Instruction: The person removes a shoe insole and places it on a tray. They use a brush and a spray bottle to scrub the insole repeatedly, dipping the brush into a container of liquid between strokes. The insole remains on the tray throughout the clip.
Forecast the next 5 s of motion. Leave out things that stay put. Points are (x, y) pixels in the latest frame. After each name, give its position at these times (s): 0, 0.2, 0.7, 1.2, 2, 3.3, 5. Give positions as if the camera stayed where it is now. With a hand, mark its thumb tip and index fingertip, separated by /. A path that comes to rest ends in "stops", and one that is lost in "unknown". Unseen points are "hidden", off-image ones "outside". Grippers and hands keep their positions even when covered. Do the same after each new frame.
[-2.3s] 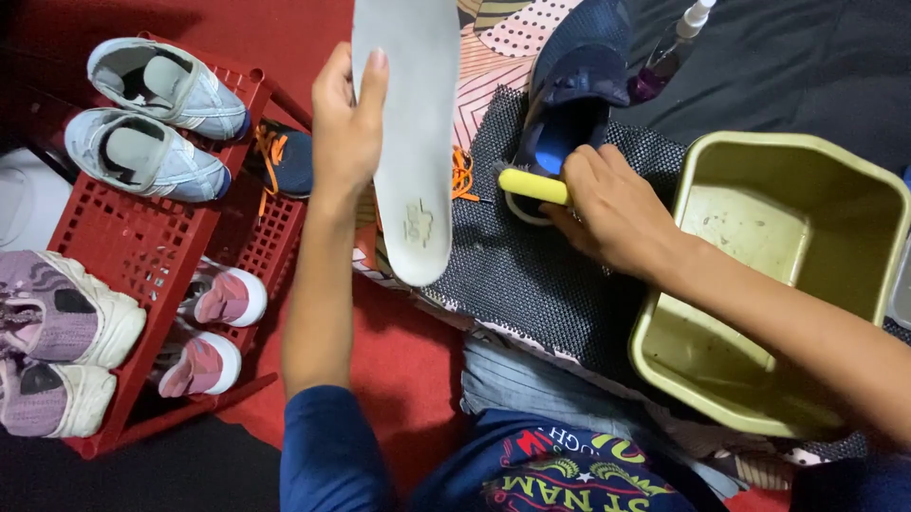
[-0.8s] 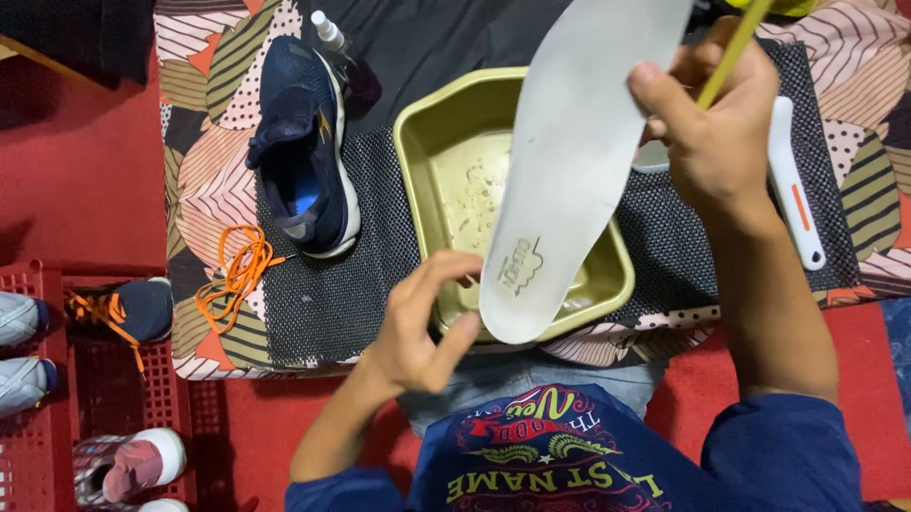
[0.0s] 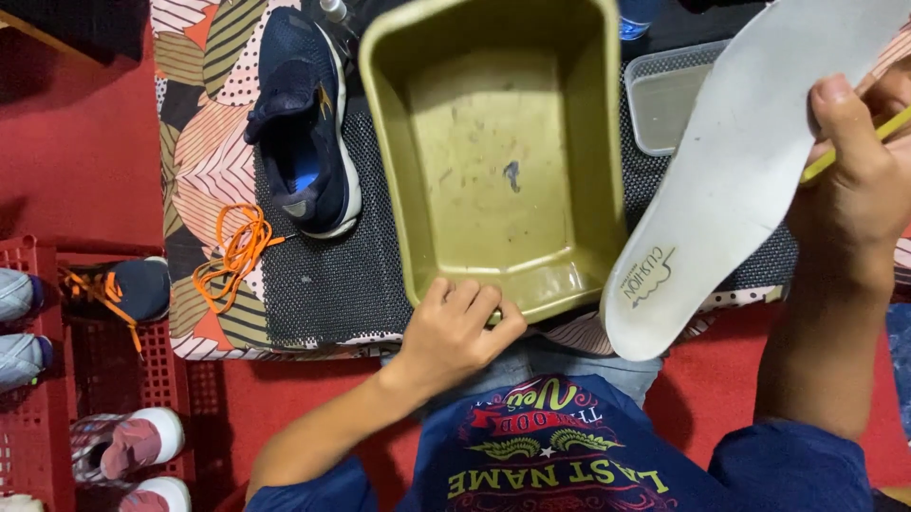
grey shoe insole: (740, 164) (729, 165) (730, 167) (742, 188) (747, 292) (851, 298) (814, 292)
yellow brush: (875, 139) (869, 140) (868, 147) (886, 169) (837, 317) outside outside
olive-green plastic tub: (495, 159) (485, 150) (476, 160) (479, 127) (564, 139) (632, 59) (614, 30)
left hand: (489, 292)/(502, 306) (480, 285)/(498, 298) (474, 291)/(487, 298) (486, 261)/(503, 269) (654, 253)/(658, 261) (759, 99)/(637, 29) outside
right hand: (825, 82)/(840, 72) (815, 94)/(859, 112) (818, 105)/(862, 125) (834, 129)/(890, 161) (769, 270)/(735, 247) (809, 250)/(871, 257) (843, 305)/(819, 255)

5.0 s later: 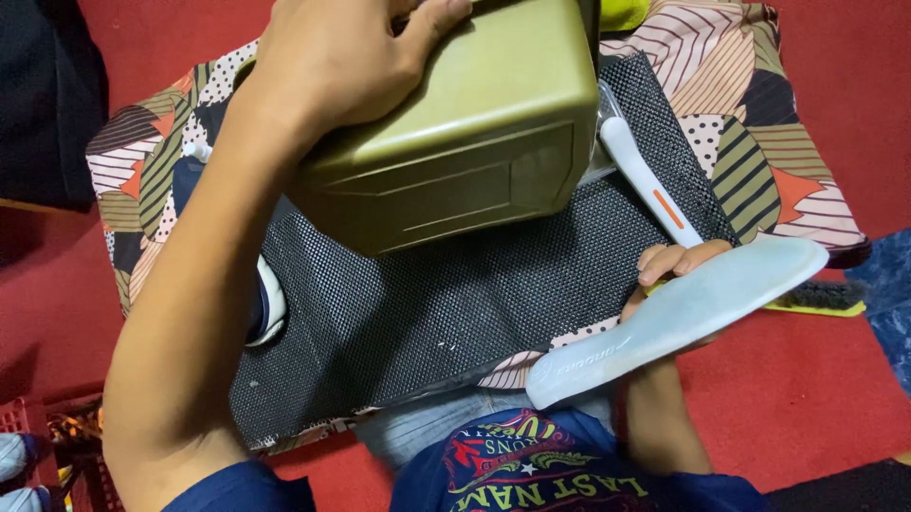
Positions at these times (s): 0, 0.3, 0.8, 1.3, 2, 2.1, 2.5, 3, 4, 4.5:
grey shoe insole: (683, 313) (681, 313) (674, 313) (653, 309) (597, 310) (585, 316) (560, 321) (433, 275) (370, 279) (347, 281)
yellow brush: (776, 302) (772, 301) (762, 300) (740, 295) (682, 280) (672, 285) (653, 282) (487, 160) (408, 172) (534, 170)
olive-green plastic tub: (441, 121) (458, 142) (458, 166) (451, 199) (404, 254) (403, 253) (401, 257) (388, 269) stops
left hand: (461, 3)/(441, 14) outside/(350, 70) (350, 82)/(383, 159) (347, 167)/(386, 222) (316, 284)/(356, 278) (316, 283)/(341, 291) (330, 298)/(337, 279) (318, 303)/(296, 264) (358, 322)/(355, 293) (372, 401)/(392, 340)
right hand: (704, 324)/(684, 273) (739, 305)/(685, 273) (739, 308)/(683, 274) (711, 288)/(667, 276) (615, 268)/(622, 275) (602, 275)/(605, 278) (577, 275)/(602, 295) (435, 197)/(453, 193) (386, 219)/(420, 186) (515, 188)/(538, 169)

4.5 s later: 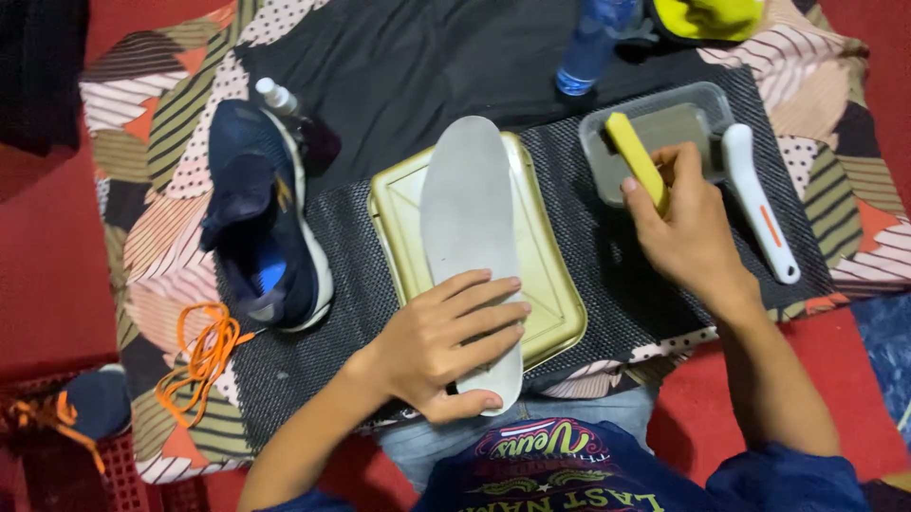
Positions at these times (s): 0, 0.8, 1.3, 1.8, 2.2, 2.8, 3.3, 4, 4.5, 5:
yellow brush: (641, 168) (669, 213) (673, 220) stops
white brush with orange stripe: (759, 203) (759, 203) (755, 199) (762, 176) (737, 158) (733, 161) (745, 154) (793, 153) (755, 160) (542, 227)
left hand: (506, 403)/(518, 334) (503, 403)/(512, 335) (514, 414)/(528, 333) (519, 408)/(536, 330) (518, 400)/(537, 330) (517, 396)/(536, 332) (518, 397)/(536, 332) (526, 416)/(538, 336) (533, 434)/(536, 352) (538, 429)/(533, 347)
right hand: (631, 184)/(655, 167) (654, 219)/(682, 218) (747, 220)/(801, 188) (758, 207)/(780, 180) (746, 195)/(754, 163) (744, 190)/(750, 164) (760, 203)/(765, 161) (791, 194)/(812, 170) (756, 198)/(777, 172) (568, 247)/(584, 222)

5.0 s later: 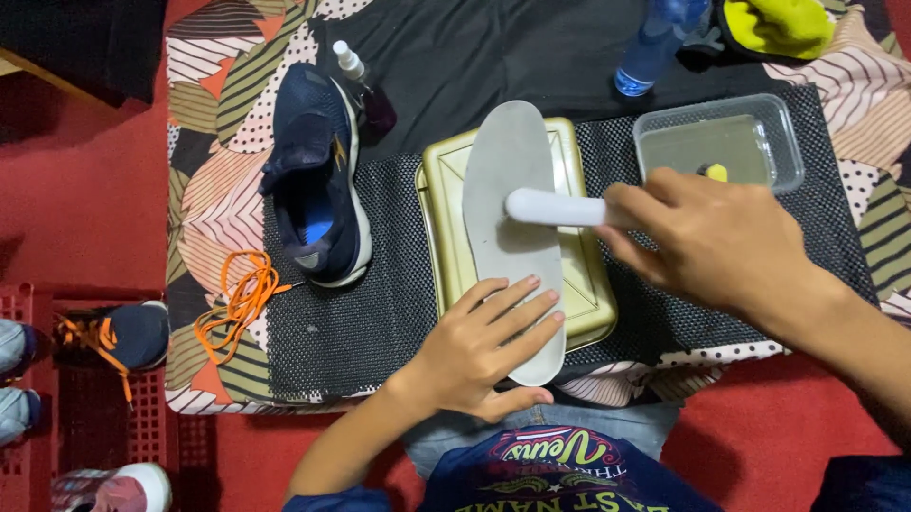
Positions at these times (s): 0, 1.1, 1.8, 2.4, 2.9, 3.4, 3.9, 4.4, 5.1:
white brush with orange stripe: (581, 210) (551, 205) (553, 241) (606, 212) (563, 200) (507, 181) (514, 217) (513, 230) (511, 238)
blue spray bottle: (659, 40) (659, 40) (659, 40) (659, 40) (659, 40) (658, 11) (700, 107) (639, 156) (635, 151)
left hand: (555, 399)/(559, 322) (557, 386)/(551, 318) (559, 382)/(557, 317) (575, 315)/(544, 264) (585, 269)/(596, 253) (497, 223)/(523, 248) (495, 255)/(524, 284) (493, 268)/(523, 292) (489, 277)/(523, 302)
right hand: (605, 232)/(625, 209) (561, 221)/(591, 197) (573, 266)/(600, 230) (625, 187)/(601, 198) (596, 176)/(571, 182) outside (659, 121)/(638, 107) (635, 168)/(599, 158) (627, 164)/(578, 142)

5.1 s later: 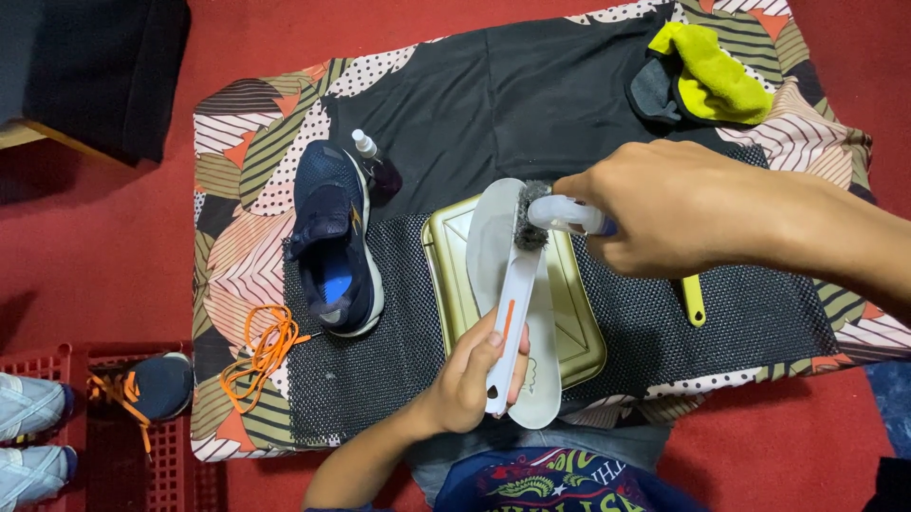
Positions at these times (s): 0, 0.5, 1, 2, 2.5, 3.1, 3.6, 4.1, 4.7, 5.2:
white brush with orange stripe: (515, 297) (513, 300) (511, 297) (507, 308) (513, 291) (536, 284) (555, 239) (535, 219) (545, 187) (526, 195)
blue spray bottle: (612, 223) (606, 221) (604, 225) (687, 201) (625, 93) (621, 110) stops
left hand: (499, 332)/(528, 351) (497, 335)/(524, 355) (495, 334)/(521, 352) (491, 343)/(521, 363) (502, 325)/(532, 345) (527, 328)/(561, 339) (557, 403)/(547, 359) (539, 389)/(550, 349) stops
right hand: (605, 242)/(566, 219) (596, 238)/(579, 219) (598, 242)/(565, 223) (611, 197)/(583, 167) (607, 35)/(637, 13) (591, 248)/(571, 209) (563, 268)/(576, 251) (536, 235)/(543, 207) (554, 206)/(545, 168) (526, 211)/(528, 179)

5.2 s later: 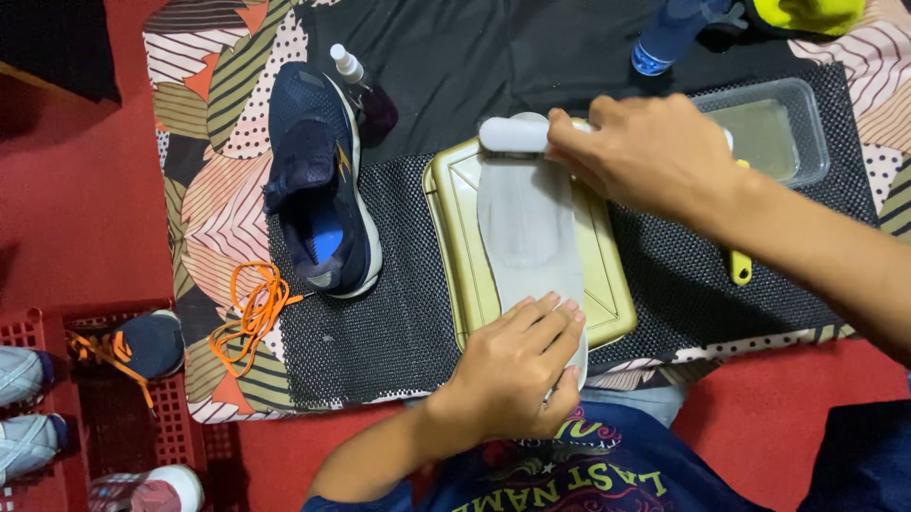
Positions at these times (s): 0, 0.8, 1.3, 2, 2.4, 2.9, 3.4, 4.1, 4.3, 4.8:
grey shoe insole: (532, 253) (536, 255) (548, 253) (554, 250) (555, 252) (553, 255) (545, 255) (534, 256) stops
white brush with orange stripe: (555, 137) (559, 212) (815, 132) (797, 156) (795, 159) outside (745, 171) (570, 197) (569, 235) (559, 237)
left hand: (571, 368)/(583, 319) (574, 371)/(584, 322) (595, 361)/(567, 341) (598, 343)/(578, 330) (597, 344)/(578, 331) (602, 360)/(584, 331) (596, 377)/(584, 332) (579, 373)/(577, 330) (579, 373)/(573, 340) (582, 373)/(572, 345)
right hand: (555, 157)/(559, 115) (605, 245)/(558, 197) (811, 149)/(835, 137) (794, 172)/(819, 164) (790, 175)/(814, 168) outside (755, 205)/(782, 172) (576, 224)/(588, 195) (587, 248)/(580, 244) (566, 249)/(576, 242)

